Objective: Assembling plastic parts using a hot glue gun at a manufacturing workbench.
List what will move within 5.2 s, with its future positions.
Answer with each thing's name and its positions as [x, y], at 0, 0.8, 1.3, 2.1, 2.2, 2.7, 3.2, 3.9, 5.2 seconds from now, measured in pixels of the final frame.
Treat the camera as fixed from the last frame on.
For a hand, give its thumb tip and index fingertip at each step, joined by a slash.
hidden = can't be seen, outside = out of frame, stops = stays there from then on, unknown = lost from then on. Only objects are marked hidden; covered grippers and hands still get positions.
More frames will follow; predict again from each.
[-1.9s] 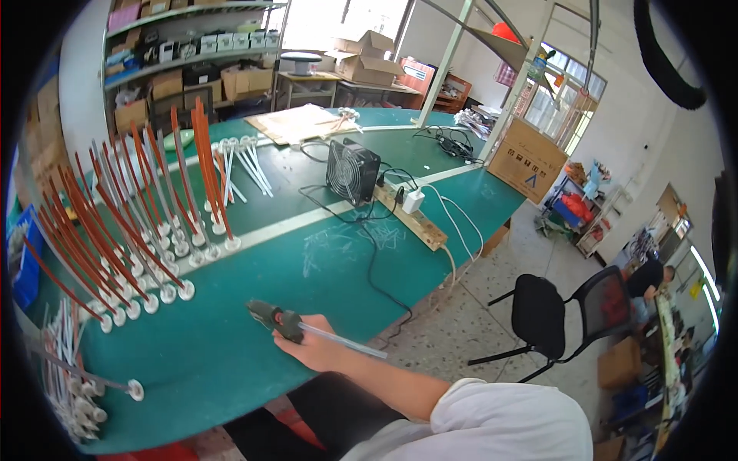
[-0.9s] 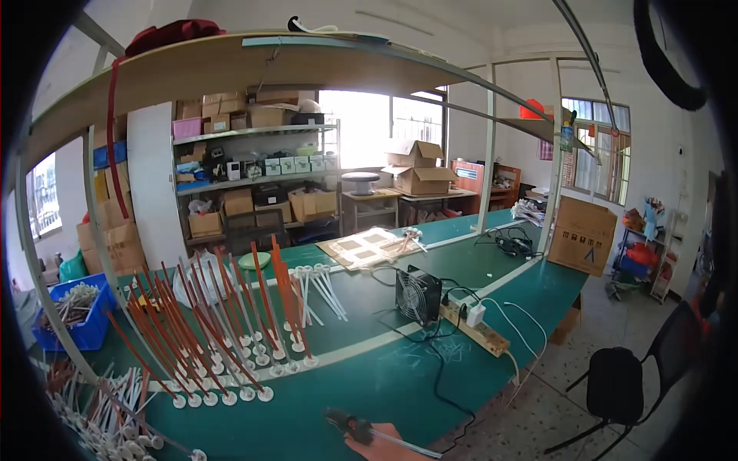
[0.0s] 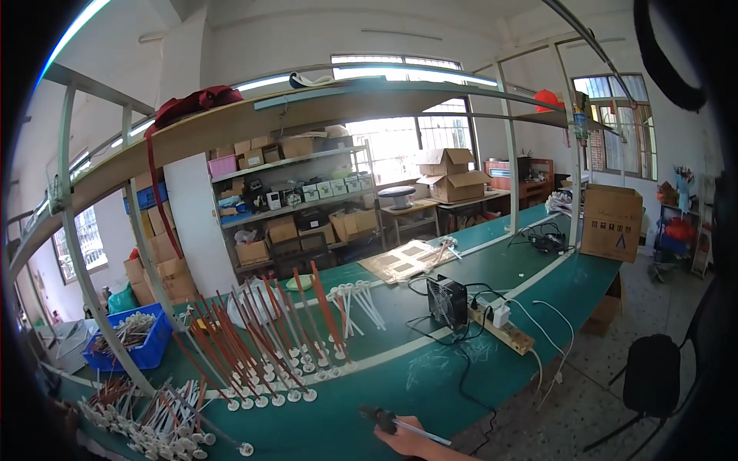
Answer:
dark green hot glue gun: [381, 418] [391, 418] [385, 421] [371, 422] [372, 422] [375, 422] [371, 426] [386, 420] outside
LED strip with round white base: [211, 426] [211, 426] [211, 426] [211, 426] [211, 426] [211, 426] [211, 426] [211, 426] [255, 460]
right hand: [377, 430]/[381, 425] [389, 435]/[390, 430] [382, 437]/[386, 430] [372, 438]/[377, 430] [372, 437]/[376, 429] [374, 437]/[378, 429] [371, 441]/[374, 430] [385, 434]/[383, 427] outside

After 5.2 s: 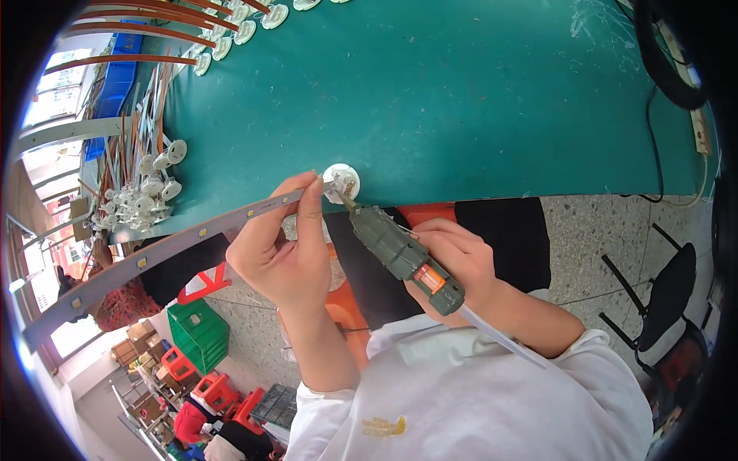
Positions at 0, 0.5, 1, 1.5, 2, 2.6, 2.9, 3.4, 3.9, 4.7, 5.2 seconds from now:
dark green hot glue gun: [404, 256] [404, 253] [413, 245] [412, 245] [414, 233] [408, 239] [413, 241] [420, 237] [421, 237] [410, 237] [405, 241]
LED strip with round white base: [202, 233] [191, 211] [191, 213] [180, 241] [173, 215] [166, 204] [167, 216] [178, 227] [183, 221] [172, 207] [168, 206]
right hand: [412, 275]/[411, 252] [413, 277]/[411, 251] [426, 262]/[427, 251] [422, 259]/[422, 245] [419, 255]/[423, 246] [415, 259]/[423, 251] [420, 260]/[427, 251] [425, 262]/[432, 254] [424, 259]/[432, 252] [416, 260]/[429, 259] [414, 261]/[427, 260]

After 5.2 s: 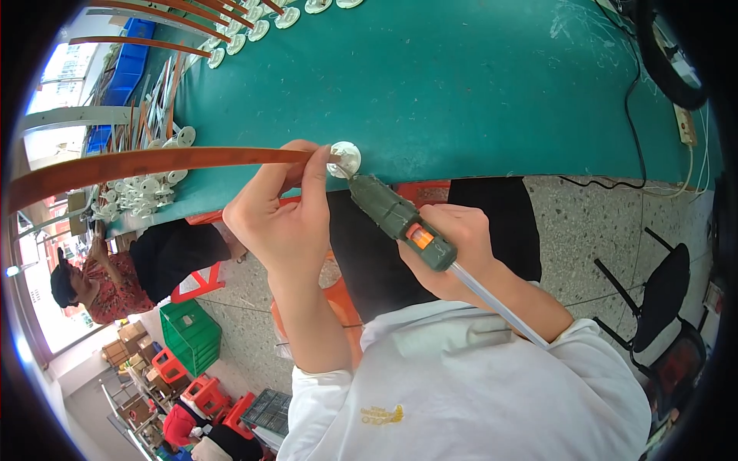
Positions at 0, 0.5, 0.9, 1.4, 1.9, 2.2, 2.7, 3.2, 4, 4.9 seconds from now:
dark green hot glue gun: [399, 219] [399, 220] [397, 222] [400, 218] [405, 216] [404, 222] [424, 216] [611, 86] [589, 80] [575, 83]
LED strip with round white base: [190, 158] [190, 157] [189, 152] [193, 153] [199, 150] [205, 147] [183, 158] outside outside outside
left hand: [319, 154]/[313, 154] [319, 152]/[312, 157] [318, 149]/[312, 151] [320, 150]/[312, 151] [320, 149]/[313, 150] [320, 150]/[314, 148] [319, 145]/[312, 144] outside [277, 34]/[268, 45] [132, 160]/[130, 156]
right hand: [407, 239]/[419, 236] [409, 238]/[416, 230] [403, 241]/[411, 225] [407, 240]/[420, 235] [410, 237]/[421, 231] [411, 243]/[411, 222] [439, 253]/[416, 231] [589, 99]/[579, 83] [569, 104]/[560, 91] [554, 107]/[550, 90]

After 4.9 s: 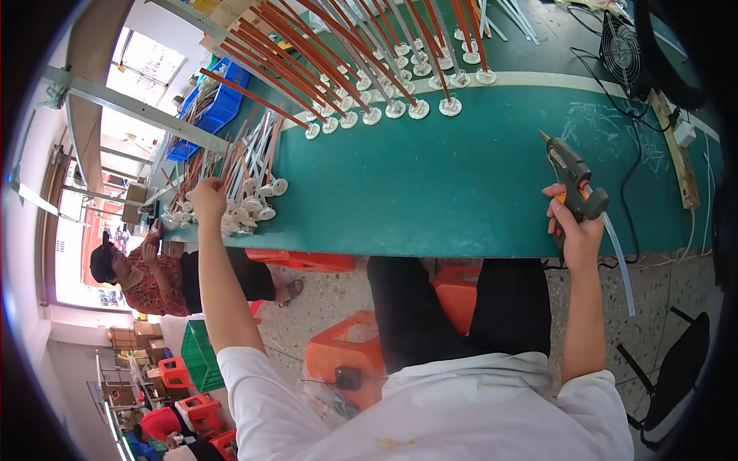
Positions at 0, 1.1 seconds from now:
dark green hot glue gun: [573, 180] [429, 300]
left hand: [221, 186]/[220, 182] [375, 239]/[370, 236]
right hand: [556, 202]/[554, 188] [431, 316]/[437, 299]

